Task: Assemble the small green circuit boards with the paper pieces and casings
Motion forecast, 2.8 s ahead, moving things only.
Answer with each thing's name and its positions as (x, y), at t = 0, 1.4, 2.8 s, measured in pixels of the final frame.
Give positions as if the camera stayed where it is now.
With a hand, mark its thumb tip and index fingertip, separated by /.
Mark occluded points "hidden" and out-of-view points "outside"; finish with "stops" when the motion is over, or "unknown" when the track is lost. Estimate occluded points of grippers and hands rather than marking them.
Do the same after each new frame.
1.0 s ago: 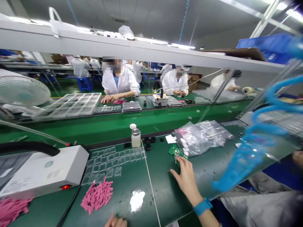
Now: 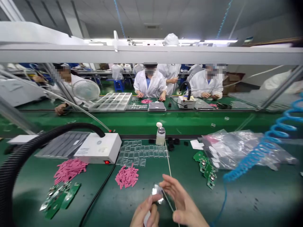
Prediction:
small green circuit board: hidden (137, 213) (150, 207)
left hand: (150, 198)/(157, 206) (126, 195)/(135, 186) (142, 211)/(147, 204)
right hand: (180, 217)/(165, 178) (136, 224)/(140, 212) (147, 210)/(145, 207)

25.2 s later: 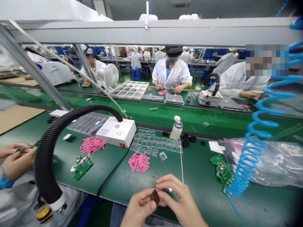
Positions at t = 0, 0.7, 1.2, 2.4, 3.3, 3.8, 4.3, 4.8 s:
dark square film piece: (154, 196) (156, 199) (157, 201) (149, 188) (152, 198) (154, 198) (156, 200) (156, 201)
left hand: (155, 203)/(162, 191) (158, 208)/(164, 191) (160, 209)/(166, 193) (147, 186)/(154, 183) (158, 205)/(154, 178) (153, 209)/(156, 193) (160, 212)/(158, 193) (162, 214)/(159, 194)
right hand: (160, 191)/(156, 192) (162, 194)/(160, 199) (163, 195)/(161, 196) (171, 182)/(173, 187) (159, 203)/(158, 194) (158, 212)/(157, 198) (160, 195)/(157, 196) (160, 196)/(157, 197)

